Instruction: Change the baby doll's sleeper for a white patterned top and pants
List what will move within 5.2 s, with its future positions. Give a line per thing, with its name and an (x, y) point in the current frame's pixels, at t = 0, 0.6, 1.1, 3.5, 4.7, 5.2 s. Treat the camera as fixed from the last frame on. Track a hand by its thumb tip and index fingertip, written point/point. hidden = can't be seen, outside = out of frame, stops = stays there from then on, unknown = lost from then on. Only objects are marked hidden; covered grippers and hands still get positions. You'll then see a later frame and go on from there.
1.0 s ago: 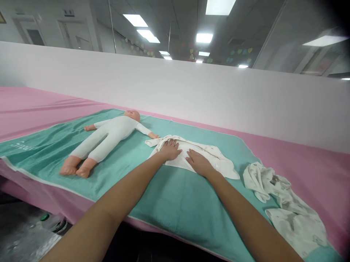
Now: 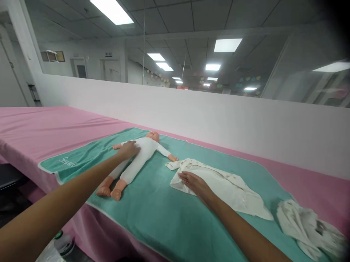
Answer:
baby doll with white cloth body: (140, 152) (145, 150) (207, 176) (223, 192) (219, 187) (217, 186)
white patterned baby top: (216, 186) (216, 186) (216, 186) (194, 179) (195, 176) (220, 177)
right hand: (188, 177)/(181, 172) (152, 149)/(155, 143) (225, 169)/(211, 164) (192, 166)/(195, 163) (229, 186)/(227, 177) (228, 184)/(222, 175)

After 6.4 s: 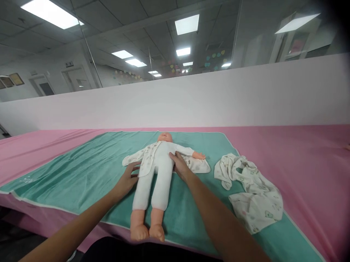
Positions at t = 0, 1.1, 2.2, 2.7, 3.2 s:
baby doll with white cloth body: (159, 162) (149, 161) (146, 158) (152, 157) (155, 159)
white patterned baby top: (149, 157) (178, 161) (174, 161) (177, 160) (175, 155)
left hand: (142, 174)/(144, 161) (179, 152)/(184, 144) (172, 143)/(176, 143) (185, 152)/(185, 146) (178, 142)/(181, 140)
right hand: (170, 152)/(171, 149) (162, 162)/(161, 152) unknown

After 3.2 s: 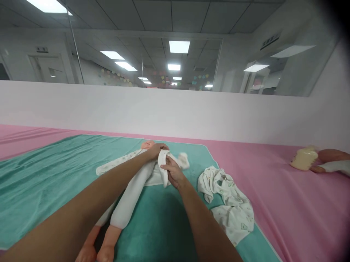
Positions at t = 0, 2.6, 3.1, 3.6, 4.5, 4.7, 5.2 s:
baby doll with white cloth body: (139, 172) (146, 174) stops
white patterned baby top: (161, 167) (143, 166) stops
white patterned baby pants: (229, 199) (224, 191) (148, 245) outside outside outside outside
left hand: (165, 153)/(168, 151) (123, 159)/(118, 168) (119, 198)/(121, 215) outside unknown
right hand: (161, 166)/(161, 157) (198, 188)/(201, 188) outside unknown

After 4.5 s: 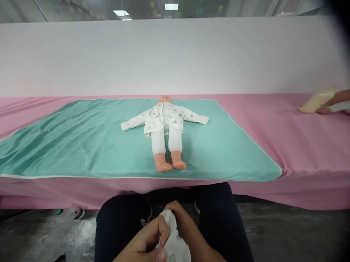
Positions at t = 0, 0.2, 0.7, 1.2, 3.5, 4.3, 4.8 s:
white patterned baby pants: (174, 240) (172, 236) (170, 221) (176, 219) hidden (176, 231) (181, 181)
left hand: (166, 249)/(162, 247) (166, 251)/(165, 244) (135, 204)/(131, 205) (152, 205)/(150, 197) unknown
right hand: (172, 226)/(167, 217) (181, 221)/(179, 220) (210, 194)/(207, 192) (204, 198)/(201, 193) unknown

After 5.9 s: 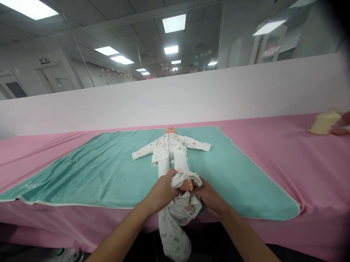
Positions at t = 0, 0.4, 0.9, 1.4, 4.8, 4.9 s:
white patterned baby pants: (179, 205) (168, 193) (166, 181) (168, 179) (169, 180) (169, 183)
left hand: (180, 187)/(180, 181) (166, 166)/(159, 167) (161, 156)/(159, 159) (165, 163)/(167, 163) (166, 179)/(160, 164) (164, 186)/(157, 173)
right hand: (187, 186)/(183, 178) (199, 183)/(197, 178) (184, 159)/(181, 160) unknown

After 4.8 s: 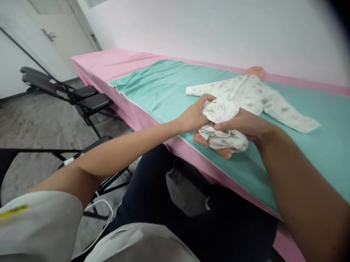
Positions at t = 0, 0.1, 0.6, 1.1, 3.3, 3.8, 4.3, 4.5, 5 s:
white patterned baby pants: (221, 125) (218, 129) (215, 143) (223, 139) (218, 122) (217, 120) (223, 120) (221, 121) (225, 117)
left hand: (216, 123)/(217, 103) (210, 128)/(208, 112) (199, 145)/(199, 128) (209, 141)/(209, 123) (215, 112)/(210, 107) (217, 102)/(214, 105) (212, 132)/(211, 106) (207, 132)/(204, 121) (206, 132)/(203, 135)
right hand: (216, 129)/(215, 132) (212, 134)/(211, 136) (208, 138)/(212, 138) (216, 143)/(214, 134) (238, 118)/(237, 113) (233, 116)/(228, 113) (230, 115)/(227, 113) (229, 115)/(227, 113) (233, 120)/(228, 115)

